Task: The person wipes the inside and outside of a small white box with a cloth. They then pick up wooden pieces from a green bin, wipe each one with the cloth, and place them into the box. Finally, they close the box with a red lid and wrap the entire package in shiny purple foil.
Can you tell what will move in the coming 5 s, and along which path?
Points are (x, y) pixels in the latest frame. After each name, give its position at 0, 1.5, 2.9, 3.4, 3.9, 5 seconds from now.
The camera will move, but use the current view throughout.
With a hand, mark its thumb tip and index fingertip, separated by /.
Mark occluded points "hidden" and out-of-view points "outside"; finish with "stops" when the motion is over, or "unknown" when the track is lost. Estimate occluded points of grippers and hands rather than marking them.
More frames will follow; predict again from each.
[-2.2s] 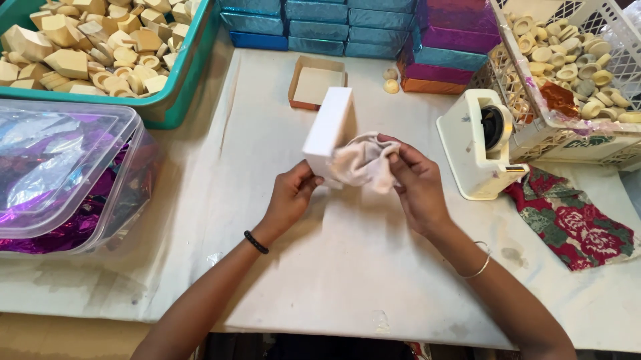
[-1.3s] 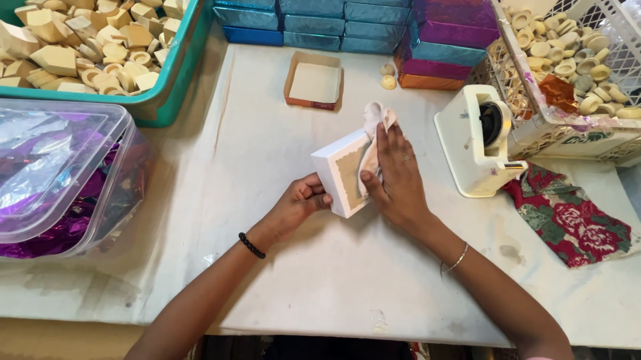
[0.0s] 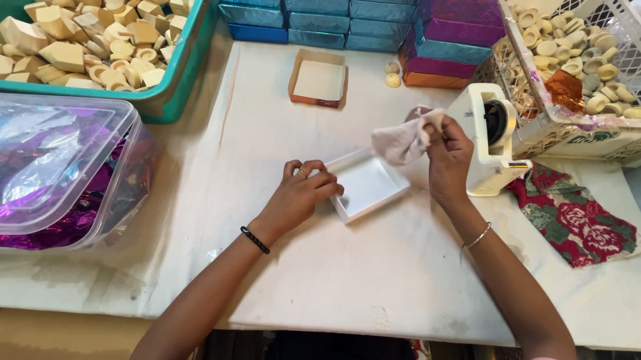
small white box: (365, 184) (365, 177) (352, 152) stops
pale pink wiping cloth: (406, 139) (361, 191) (322, 193) (319, 186) (304, 182) (321, 179)
left hand: (310, 196)/(337, 192) (334, 205)/(327, 142) unknown
right hand: (431, 128)/(424, 112) (357, 214)/(348, 196) (340, 230)/(326, 207) (344, 231)/(330, 205) (317, 217)/(310, 189) (325, 218)/(318, 190)

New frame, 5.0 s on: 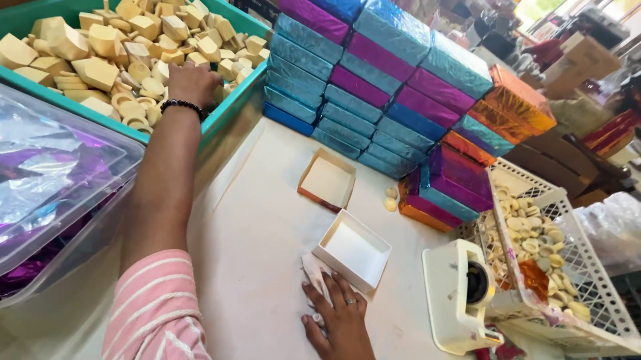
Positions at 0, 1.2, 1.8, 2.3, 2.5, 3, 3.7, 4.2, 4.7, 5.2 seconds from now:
pale pink wiping cloth: (314, 275) (321, 282) (317, 277) (314, 273) (321, 276) (347, 259) (355, 267) (331, 273) (333, 266) (328, 274)
wooden spinning top: hidden (191, 87) (149, 97) (263, 195) (318, 242) (332, 285) (336, 277) (329, 282) (323, 287) (323, 284)
left hand: (209, 94)/(218, 86) (193, 70)/(187, 67) (127, 88)/(120, 76) (225, 126)/(227, 126) (303, 246)/(324, 212) (312, 295)/(330, 272) (326, 289)/(321, 263) (315, 298)/(311, 283) (323, 299)/(313, 285) (321, 308)/(319, 292)
right hand: (305, 320)/(307, 286) (314, 325)/(315, 295) (311, 318)/(312, 289) (309, 316)/(306, 287) (317, 307)/(314, 285) (343, 289)/(341, 261) (372, 292)/(366, 269) (321, 308)/(322, 271) (349, 297)/(338, 277) (336, 320)/(333, 292)

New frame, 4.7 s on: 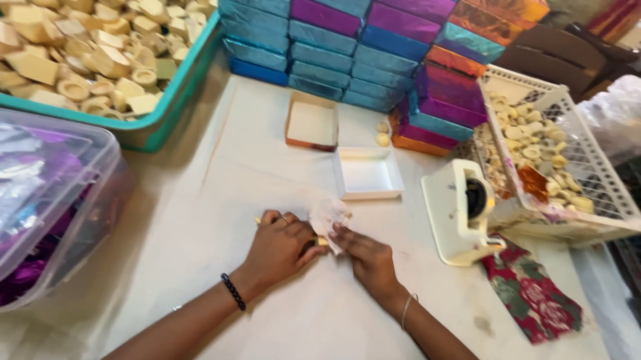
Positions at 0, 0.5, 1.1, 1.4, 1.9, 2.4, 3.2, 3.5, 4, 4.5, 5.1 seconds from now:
pale pink wiping cloth: (330, 220) (324, 228) (328, 226) (328, 216) (326, 234) (349, 230) (325, 226) (321, 222) (328, 253) (332, 247) (327, 261)
wooden spinning top: (259, 221) hidden hidden hidden hidden (271, 226) (266, 224) (260, 221) (277, 235) hidden hidden
left hand: (324, 252)/(312, 241) (324, 261)/(320, 247) (320, 254)/(314, 242) (320, 253)/(309, 230) (322, 260)/(318, 245) (320, 255)/(320, 234) (316, 256)/(309, 246) (300, 244)/(305, 239) (318, 262)/(321, 253) (313, 255)/(317, 251) (301, 242)/(302, 239)
right hand: (350, 246)/(336, 229) (340, 269)/(332, 244) (354, 250)/(342, 237) (343, 244)/(341, 229) (348, 251)/(344, 238) (361, 231)/(356, 227) (352, 247)/(338, 232) (345, 244)/(337, 228) (323, 271)/(330, 247) (318, 271)/(331, 238) (319, 253)/(338, 250)

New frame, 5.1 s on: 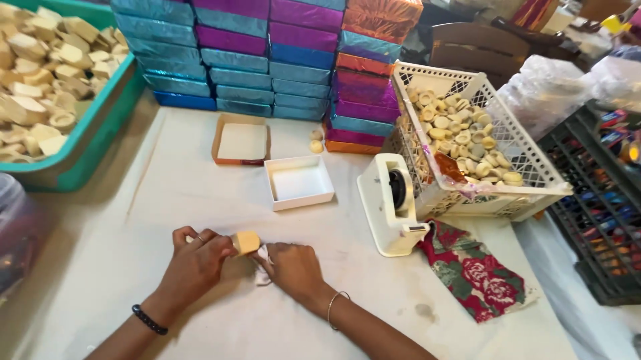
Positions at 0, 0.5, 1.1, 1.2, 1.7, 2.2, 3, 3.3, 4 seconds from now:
pale pink wiping cloth: (263, 268) (262, 265) (265, 266) (261, 263) (259, 262) (260, 260) (263, 260) (267, 258) (300, 223)
wooden spinning top: (246, 242) (286, 191) (289, 188) (279, 190) hidden hidden (290, 207) (289, 197) (289, 197)
wooden spinning top: hidden (211, 257) (211, 257) (211, 257) (211, 257) (211, 257) (211, 257) (211, 257) (268, 248)
left hand: (232, 253)/(232, 250) (257, 189)/(275, 175) (274, 177)/(292, 184) (272, 179)/(288, 189) (273, 193)/(283, 197) (260, 200)/(286, 206) (278, 226)/(298, 209) (264, 238)/(272, 208) (271, 276)/(270, 228)
right hand: (252, 261)/(275, 255) (259, 260)/(270, 259) (265, 263)/(276, 262) (263, 262)/(274, 260) (262, 262)/(271, 258) (262, 263)/(271, 258) (261, 263)/(270, 257) (261, 256)/(268, 253) (303, 230)/(310, 194)

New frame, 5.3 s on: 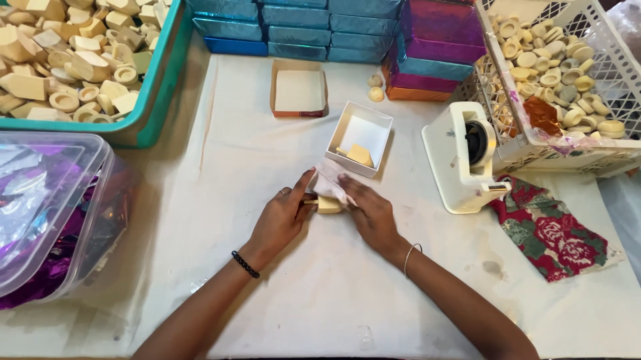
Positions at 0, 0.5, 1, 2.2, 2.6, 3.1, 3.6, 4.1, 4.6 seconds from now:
pale pink wiping cloth: (332, 182) (327, 205) (326, 217) (333, 205) (332, 201) (325, 209) (321, 207) (324, 221) (324, 229)
wooden spinning top: (329, 205) hidden hidden hidden hidden hidden (303, 198) (307, 181) (322, 187)
left hand: (312, 207)/(312, 169) (305, 209)/(310, 168) (306, 210)/(307, 166) (309, 203)/(327, 182) (310, 204)/(321, 201) (298, 199)/(307, 190) (292, 198)/(296, 186) (291, 186)/(302, 192) (307, 200)/(305, 172)
right hand: (351, 207)/(337, 188) (329, 218)/(318, 195) (326, 220)/(311, 198) (333, 185)/(329, 195) (335, 178)/(326, 190) (319, 203)/(315, 185) (315, 204)/(311, 178) (332, 185)/(339, 203) (322, 196)/(320, 187)

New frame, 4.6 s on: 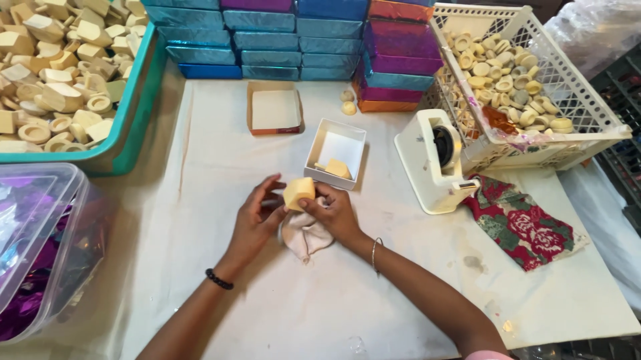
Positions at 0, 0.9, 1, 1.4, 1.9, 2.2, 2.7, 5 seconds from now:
pale pink wiping cloth: (306, 234) (288, 239) (288, 239) (289, 238) (289, 241) (290, 244) (332, 215) hidden
wooden spinning top: (299, 193) (315, 132) (326, 133) (344, 140) (345, 136) (348, 136) (353, 128) (353, 128)
left hand: (286, 206)/(282, 180) (312, 143)/(316, 112) (321, 141)/(327, 114) (335, 147)/(338, 126) (340, 150)/(355, 121) (345, 149)/(355, 128) (309, 230)/(324, 191) unknown
right hand: (301, 202)/(299, 193) (278, 223)/(278, 216) (277, 222)/(277, 215) (277, 220)/(278, 214) (280, 221)/(279, 216) (281, 225)/(280, 219) (347, 214)/(336, 205) (503, 116)/(493, 100)

